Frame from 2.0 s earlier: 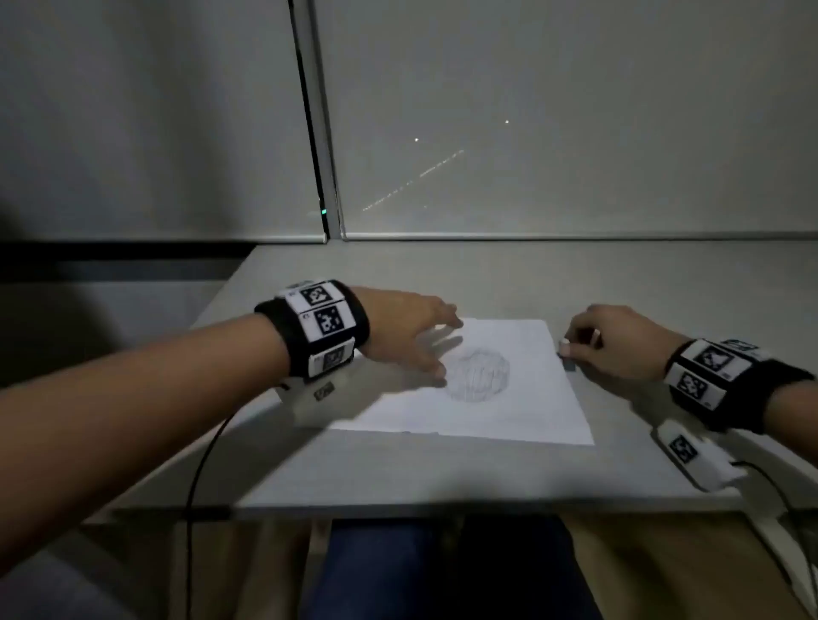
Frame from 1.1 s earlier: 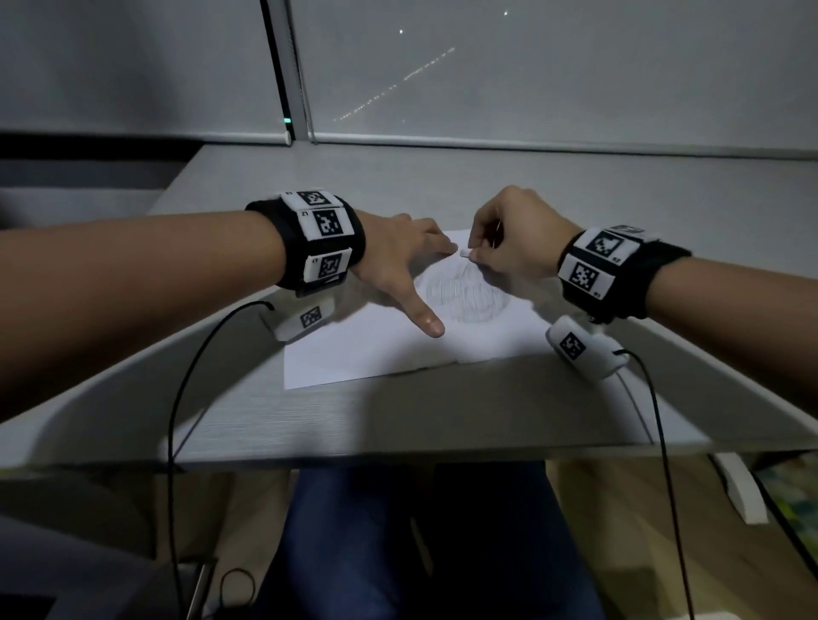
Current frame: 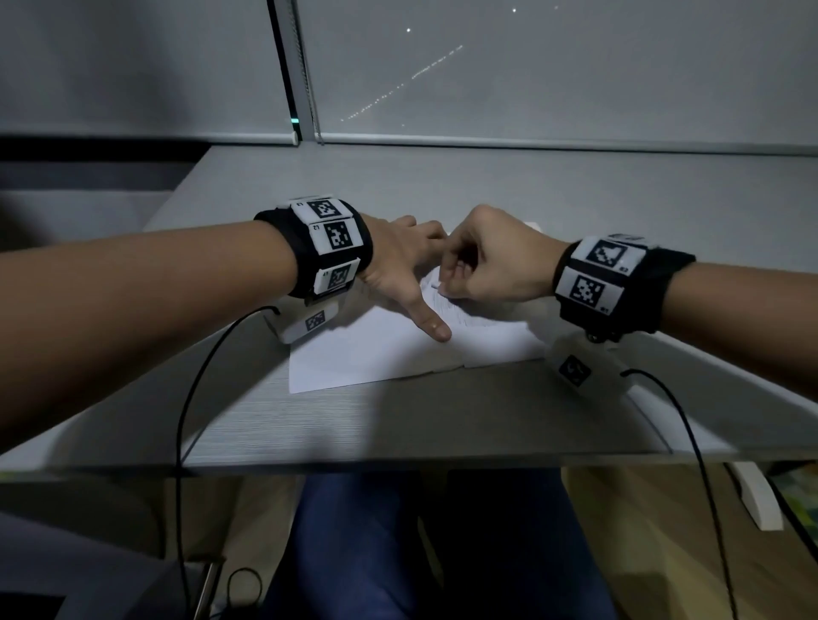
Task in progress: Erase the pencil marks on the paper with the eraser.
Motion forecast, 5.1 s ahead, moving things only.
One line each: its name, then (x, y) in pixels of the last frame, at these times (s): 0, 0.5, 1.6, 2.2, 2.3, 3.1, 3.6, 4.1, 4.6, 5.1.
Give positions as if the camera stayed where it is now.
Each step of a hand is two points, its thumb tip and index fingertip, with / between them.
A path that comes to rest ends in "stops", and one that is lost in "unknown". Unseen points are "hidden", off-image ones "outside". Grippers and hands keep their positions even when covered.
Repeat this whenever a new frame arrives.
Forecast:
small white eraser: (438, 285) (439, 285) (470, 261) (469, 277) (480, 255) (481, 253) (466, 258) (472, 263) (464, 256) (429, 268)
white paper sheet with pencil circles: (431, 303) (431, 302) (433, 303) (435, 303) (435, 303) (450, 327) (483, 342) (483, 341) (461, 331) (431, 328)
left hand: (451, 338)/(450, 270) (451, 341)/(448, 272) (449, 344)/(474, 261) (448, 341)/(478, 250) (446, 343)/(479, 248) (456, 314)/(421, 262) (458, 323)/(461, 250) (454, 329)/(473, 250) (427, 319)/(456, 237) (416, 309)/(440, 248)
right hand: (451, 282)/(452, 288) (451, 279)/(448, 287) (478, 264)/(482, 268) (479, 277)/(485, 278) (486, 258)/(494, 260) (481, 252)/(493, 253) (481, 253)/(479, 260) (481, 260)/(481, 268) (469, 254)/(478, 258) (439, 266)/(443, 269)

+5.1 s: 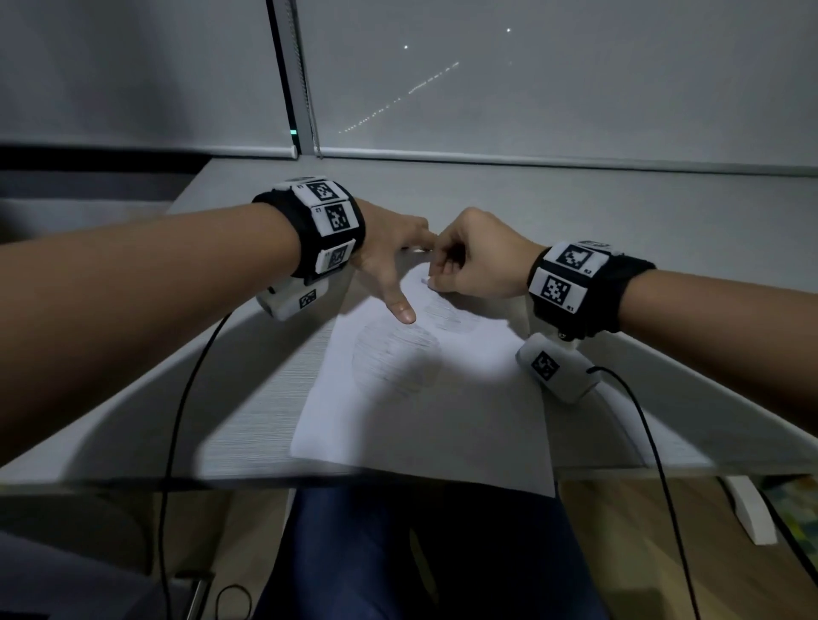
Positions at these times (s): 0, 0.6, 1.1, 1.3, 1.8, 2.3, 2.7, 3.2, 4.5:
small white eraser: (427, 281) (436, 262) (427, 266) (415, 282) (435, 280) (455, 266) (458, 269) (460, 270) (437, 282)
left hand: (413, 322)/(438, 262) (410, 322)/(437, 256) (413, 323)/(432, 256) (411, 326)/(426, 256) (408, 329)/(443, 256) (407, 330)/(456, 254) (407, 330)/(459, 252) (410, 329)/(461, 250) (412, 324)/(448, 251)
right hand: (437, 280)/(441, 283) (450, 257)/(447, 264) (439, 264)/(437, 269) (423, 279)/(425, 281) (445, 277)/(447, 279) (464, 263)/(467, 268) (465, 268)/(470, 271) (470, 267)/(473, 273) (452, 276)/(451, 285)

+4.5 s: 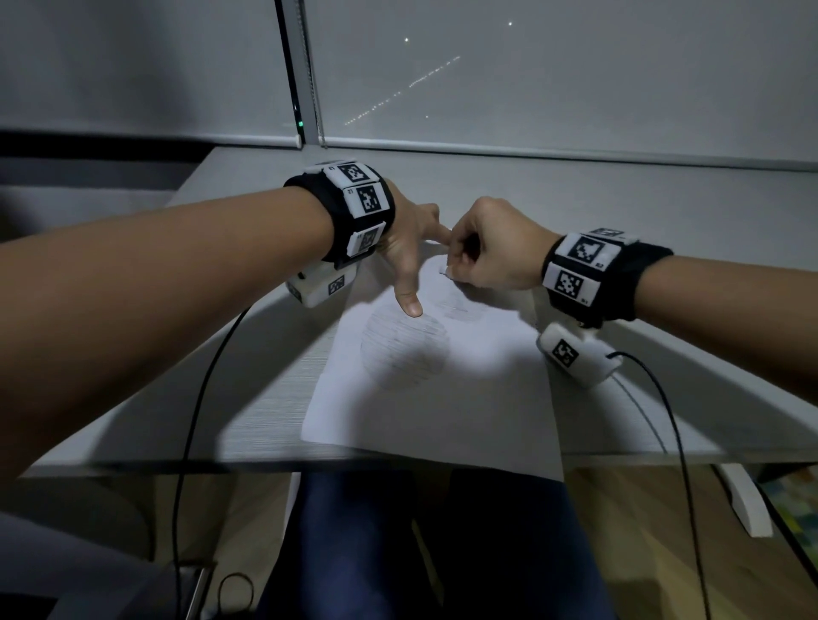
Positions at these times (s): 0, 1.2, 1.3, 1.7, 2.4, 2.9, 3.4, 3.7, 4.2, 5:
small white eraser: (445, 271) (442, 270) (440, 265) (430, 264) (419, 299) (424, 297) (439, 287) (439, 297) (445, 301) (455, 269)
white paper sheet with pencil circles: (437, 331) (402, 310) stops
left hand: (420, 312)/(455, 241) (435, 333)/(443, 256) (433, 337)/(440, 260) (431, 335)/(431, 255) (429, 337)/(431, 258) (428, 335)/(440, 256) (427, 336)/(450, 255) (431, 338)/(452, 261) (423, 333)/(457, 253) (430, 330)/(418, 232)
right hand: (459, 265)/(459, 274) (456, 268)/(457, 272) (453, 261)/(453, 269) (443, 261)/(441, 269) (432, 293)/(434, 297) (436, 297)/(440, 299) (451, 284)/(453, 287) (449, 296)/(455, 297) (452, 302)/(462, 302) (461, 267)/(470, 270)

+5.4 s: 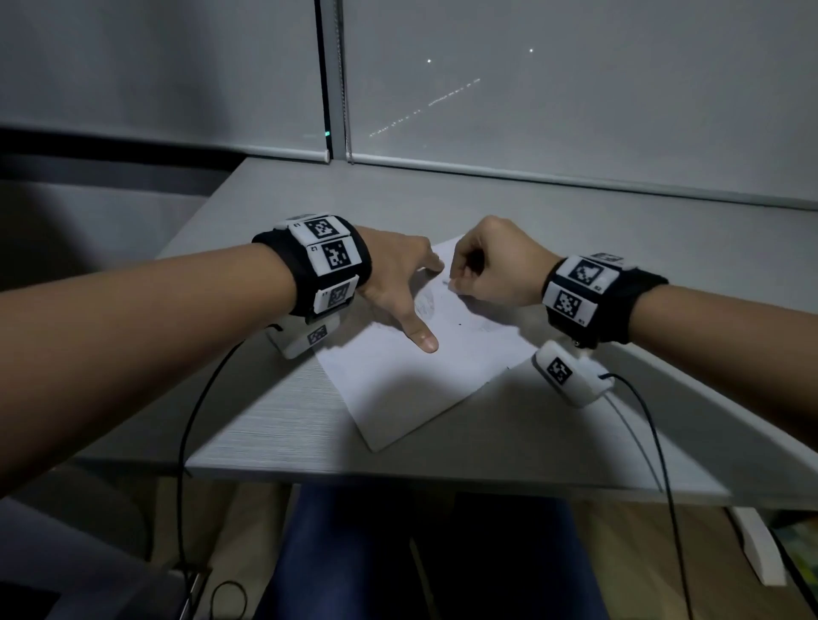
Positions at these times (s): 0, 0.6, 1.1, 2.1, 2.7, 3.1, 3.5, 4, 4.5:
small white eraser: (447, 281) (480, 279) (477, 268) (485, 280) (487, 284) (493, 287) (496, 290) (488, 315) (481, 318)
white paper sheet with pencil circles: (415, 327) (430, 338) (443, 344) stops
left hand: (446, 351)/(434, 278) (458, 339)/(397, 295) (468, 347)/(462, 250) (465, 361)/(485, 273) (456, 354)/(486, 267) (459, 353)/(491, 263) (461, 359)/(495, 271) stops
right hand: (454, 282)/(462, 287) (483, 276)/(495, 278) (484, 265)/(491, 268) (491, 279)/(496, 284) (500, 282)/(499, 290) (505, 284)/(504, 292) (509, 288)/(508, 296) (500, 314)/(502, 317) (492, 319)/(496, 321)

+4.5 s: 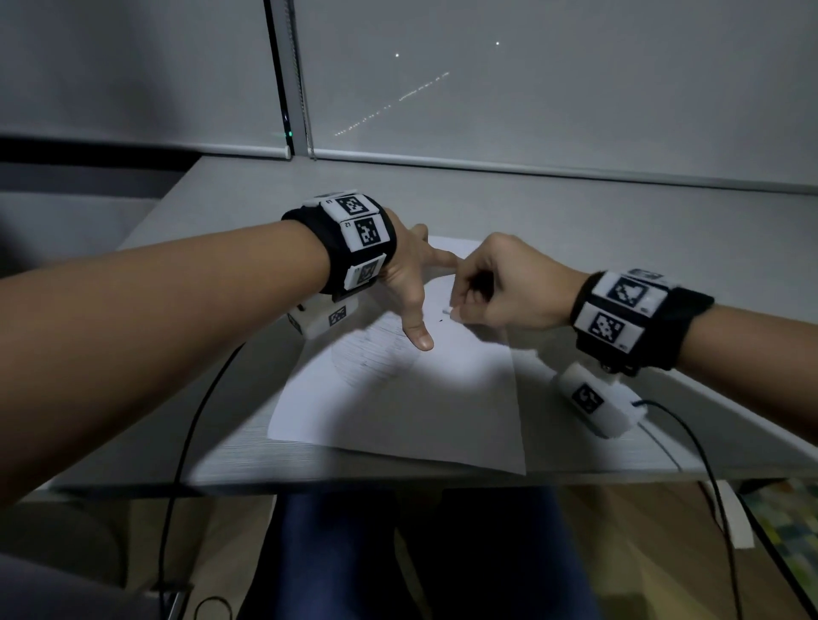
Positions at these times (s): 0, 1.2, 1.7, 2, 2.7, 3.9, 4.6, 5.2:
small white eraser: (447, 311) (437, 289) (439, 310) (469, 302) (459, 263) (417, 290) (415, 295) (418, 321)
white paper sheet with pencil circles: (408, 340) (409, 341) (408, 340) (449, 318) (472, 290) (478, 301) stops
left hand: (434, 353)/(461, 263) (439, 358)/(445, 269) (439, 355)/(447, 268) (462, 304)/(435, 232) (432, 336)/(419, 250) (423, 351)/(422, 259) (426, 352)/(425, 269) (426, 358)/(424, 271)
right hand: (458, 311)/(463, 313) (447, 290)/(451, 291) (445, 307)/(452, 307) (472, 299)/(481, 296) (462, 264)/(473, 262) (432, 285)/(432, 292) (431, 288)/(430, 294) (427, 319)/(432, 316)

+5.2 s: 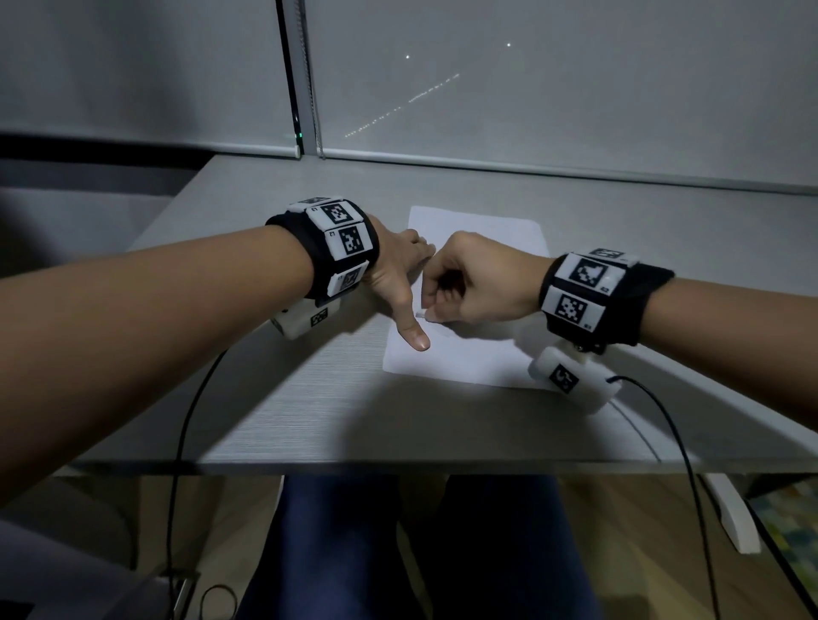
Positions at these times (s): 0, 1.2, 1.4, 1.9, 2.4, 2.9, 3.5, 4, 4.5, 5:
small white eraser: (421, 314) (452, 272) (440, 298) (440, 278) (428, 278) (429, 279) (455, 295) (452, 298) (451, 300) (469, 295)
left hand: (428, 350)/(427, 267) (419, 345)/(446, 248) (420, 348)/(446, 256) (423, 352)/(441, 259) (431, 352)/(437, 263) (421, 347)/(434, 258) (424, 348)/(454, 264) (418, 347)/(453, 264) (419, 349)/(457, 265) (419, 349)/(471, 265)
right hand: (429, 312)/(434, 310) (461, 273)/(466, 277) (451, 297)/(457, 298) (449, 276)/(454, 281) (441, 276)/(443, 281) (439, 276)/(442, 281) (469, 293)/(470, 292) (464, 299)/(468, 300) (461, 300)/(466, 301) (481, 296)/(486, 298)

